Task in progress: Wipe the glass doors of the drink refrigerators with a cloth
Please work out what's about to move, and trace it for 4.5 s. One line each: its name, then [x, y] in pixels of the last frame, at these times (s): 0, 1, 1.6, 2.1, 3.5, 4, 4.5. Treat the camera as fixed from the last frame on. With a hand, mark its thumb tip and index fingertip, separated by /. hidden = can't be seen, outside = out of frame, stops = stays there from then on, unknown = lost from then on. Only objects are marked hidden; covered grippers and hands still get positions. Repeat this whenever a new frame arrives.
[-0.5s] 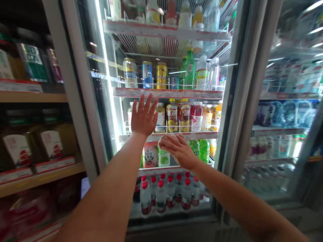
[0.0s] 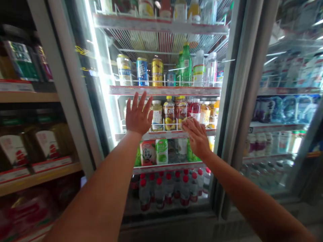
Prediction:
small beige cloth: [188, 124] [203, 122] [155, 148] [153, 146] [180, 128] [182, 125] [160, 110]
left hand: [153, 112]/[153, 96] [152, 113]/[153, 97] [152, 113]/[152, 97] [152, 113]/[152, 97] [152, 112]/[152, 98] [129, 120]/[127, 105] [127, 122]/[124, 107]
right hand: [190, 137]/[182, 129] [197, 134]/[201, 122] [162, 155]/[150, 147] [158, 155]/[147, 149] [184, 139]/[174, 132] [183, 135]/[177, 127] [161, 124]/[151, 113]

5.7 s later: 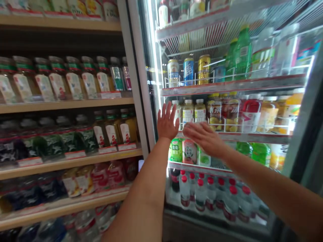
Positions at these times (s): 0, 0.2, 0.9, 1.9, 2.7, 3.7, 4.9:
small beige cloth: [191, 130] [204, 118] [219, 115] [212, 117] [233, 123] [290, 128] [202, 142]
right hand: [196, 137]/[184, 131] [203, 132]/[194, 123] [219, 130]/[209, 121] [212, 132]/[203, 121] [234, 139]/[224, 130] [274, 141]/[282, 127] [206, 154]/[197, 145]

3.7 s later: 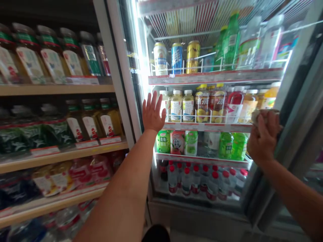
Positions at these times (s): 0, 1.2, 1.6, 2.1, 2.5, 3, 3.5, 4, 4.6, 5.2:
small beige cloth: [264, 119] [188, 134] [184, 145] [184, 154] [184, 158] [184, 159] [186, 151] [185, 130] [173, 131] [159, 115]
right hand: [251, 131]/[259, 118] [192, 146]/[182, 137] [188, 156]/[179, 147] [190, 164]/[178, 156] [190, 167]/[178, 161] [191, 169]/[178, 163] [193, 159]/[180, 154] [191, 138]/[180, 129] [180, 140]/[164, 133] [181, 117]/[177, 106]

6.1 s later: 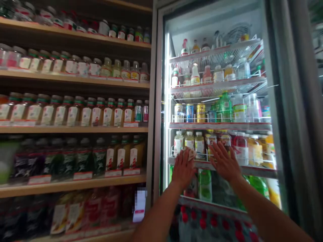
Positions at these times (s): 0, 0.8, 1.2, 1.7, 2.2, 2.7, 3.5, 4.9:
small beige cloth: [188, 155] [179, 149] [176, 147] [180, 146] [180, 142] [189, 155] [179, 148] [185, 158]
left hand: [194, 168]/[194, 156] [185, 164]/[183, 153] [183, 160]/[181, 149] [186, 161]/[185, 150] [188, 156]/[186, 144] [191, 166]/[191, 155] [185, 163]/[184, 152] [182, 159]/[185, 155]

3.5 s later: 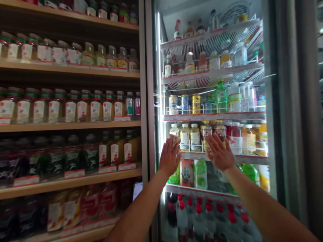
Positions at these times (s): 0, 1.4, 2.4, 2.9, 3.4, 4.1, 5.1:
small beige cloth: [175, 141] [181, 151] [185, 157] [184, 159] [185, 156] [183, 152] [186, 163]
left hand: [180, 156]/[179, 145] [177, 152]/[180, 148] [179, 162]/[186, 154] [182, 160]/[190, 157] [183, 160]/[189, 153] [181, 152]/[186, 146] [183, 167]/[194, 161]

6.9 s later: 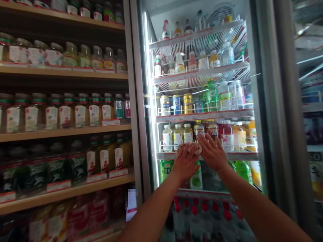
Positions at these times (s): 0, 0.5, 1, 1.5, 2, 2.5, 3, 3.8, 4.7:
small beige cloth: [195, 149] [191, 159] [185, 152] [178, 148] [170, 142] [172, 146] [172, 140] [181, 144] [194, 153]
left hand: [197, 160]/[198, 146] [190, 170]/[194, 159] [186, 167]/[190, 158] [181, 163]/[185, 154] [175, 158]/[178, 148] [176, 161]/[180, 153] [180, 156]/[183, 146] [183, 161]/[188, 153] [192, 162]/[199, 158]

